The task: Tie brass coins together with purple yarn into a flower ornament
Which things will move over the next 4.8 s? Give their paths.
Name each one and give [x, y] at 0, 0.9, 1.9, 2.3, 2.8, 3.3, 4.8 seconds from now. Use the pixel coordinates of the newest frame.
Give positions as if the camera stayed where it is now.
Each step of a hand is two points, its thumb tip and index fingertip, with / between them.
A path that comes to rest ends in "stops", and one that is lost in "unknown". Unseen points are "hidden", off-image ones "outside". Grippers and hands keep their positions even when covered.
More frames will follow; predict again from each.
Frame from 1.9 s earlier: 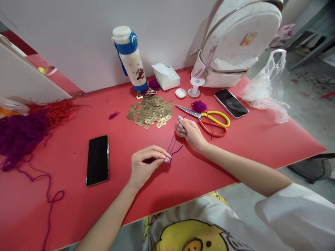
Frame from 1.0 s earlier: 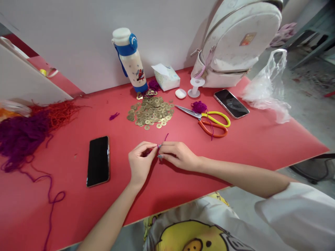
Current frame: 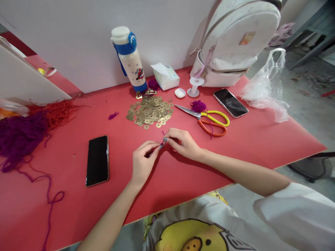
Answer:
left hand: [160, 146]/[163, 147] [159, 148]/[163, 149] [160, 147]/[162, 147] [159, 147]/[160, 147] [157, 146]/[158, 145] [163, 151]/[164, 153] [155, 144]/[156, 144]
right hand: [165, 138]/[165, 144] [162, 145]/[163, 145] [165, 143]/[167, 141] [177, 119]/[175, 119] [160, 149]/[160, 150] [162, 149]/[161, 152] [167, 134]/[168, 136]

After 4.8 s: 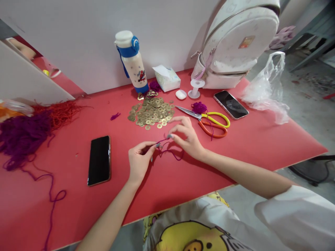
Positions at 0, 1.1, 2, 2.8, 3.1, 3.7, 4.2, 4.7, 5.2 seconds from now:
brass coin flower ornament with purple yarn: [159, 146] [159, 149] [151, 153] [159, 149] [162, 146] [163, 146] stops
left hand: [156, 144]/[157, 144] [156, 146]/[159, 149] [153, 142]/[153, 143] [160, 146]/[161, 149] [160, 146]/[164, 146] [161, 147]/[165, 148] stops
right hand: [168, 134]/[169, 137] [161, 151]/[163, 154] [169, 132]/[162, 137] [163, 153]/[162, 159] [168, 139]/[168, 146] [167, 139]/[168, 146] [164, 142]/[164, 143] [163, 147]/[164, 145] [163, 144]/[166, 145]

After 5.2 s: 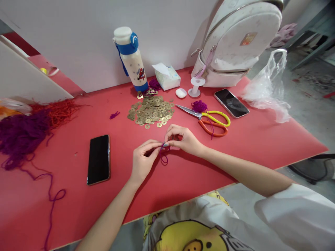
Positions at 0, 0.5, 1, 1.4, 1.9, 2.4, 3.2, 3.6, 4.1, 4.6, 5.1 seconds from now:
left hand: [161, 147]/[164, 148] [160, 146]/[163, 146] [155, 143]/[157, 142] [158, 146]/[161, 145] [161, 148]/[163, 149] [162, 148]/[157, 148] [156, 143]/[157, 143] [157, 144]/[160, 145] [155, 147]/[158, 150] [161, 148]/[163, 151] [158, 146]/[159, 150]
right hand: [162, 143]/[166, 144] [163, 145]/[165, 143] [171, 128]/[168, 125] [161, 150]/[160, 150] [162, 148]/[160, 147] [169, 135]/[169, 147] [173, 127]/[172, 126] [161, 148]/[159, 152] [162, 147]/[161, 152] [158, 154]/[163, 150] [165, 140]/[164, 143]

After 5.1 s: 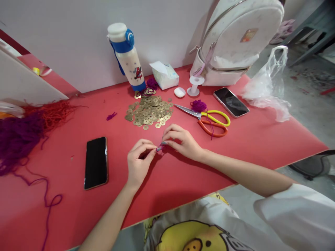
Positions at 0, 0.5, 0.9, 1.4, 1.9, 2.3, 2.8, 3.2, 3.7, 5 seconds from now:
brass coin flower ornament with purple yarn: [159, 149] [147, 160] [155, 148] [161, 145] [162, 146] [161, 148] [161, 149] [162, 147] [161, 147] [150, 161]
left hand: [157, 148]/[158, 152] [150, 143]/[150, 145] [153, 146]/[154, 148] [158, 147]/[162, 147] [159, 147]/[162, 148] [159, 148]/[162, 149] [159, 148]/[163, 150] [159, 148]/[162, 148] [158, 147]/[162, 147] [155, 145]/[154, 144]
right hand: [164, 141]/[163, 145] [170, 131]/[164, 131] [156, 162]/[155, 158] [166, 137]/[167, 145] [169, 130]/[169, 141] [162, 145]/[163, 145] [161, 147]/[163, 147] [164, 142]/[164, 143] [163, 145]/[162, 141] [160, 153]/[161, 158]

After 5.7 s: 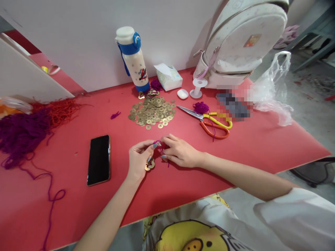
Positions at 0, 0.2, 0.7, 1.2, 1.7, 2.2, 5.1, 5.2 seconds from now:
brass coin flower ornament with purple yarn: [150, 164] [150, 165] [151, 161] [162, 149] [162, 150] [161, 150] [151, 160] [151, 160]
left hand: [158, 144]/[155, 143] [156, 146]/[154, 145] [161, 147]/[158, 145] [163, 149]/[158, 149] [164, 149]/[158, 153] [161, 148]/[162, 148] unknown
right hand: [162, 158]/[164, 160] [162, 160]/[164, 161] [160, 159]/[153, 144] [169, 135]/[166, 146] [174, 132]/[173, 143] [176, 122]/[173, 130] [164, 144]/[161, 149] [164, 144]/[160, 149]

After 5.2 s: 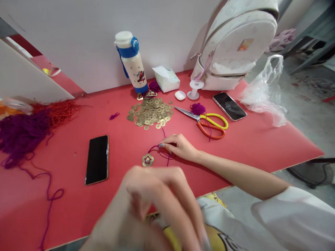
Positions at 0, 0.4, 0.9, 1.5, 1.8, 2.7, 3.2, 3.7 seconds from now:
brass coin ornament with purple cord: [140, 98] [140, 98] [140, 98] [135, 94] [130, 94] [129, 91] [123, 99] hidden

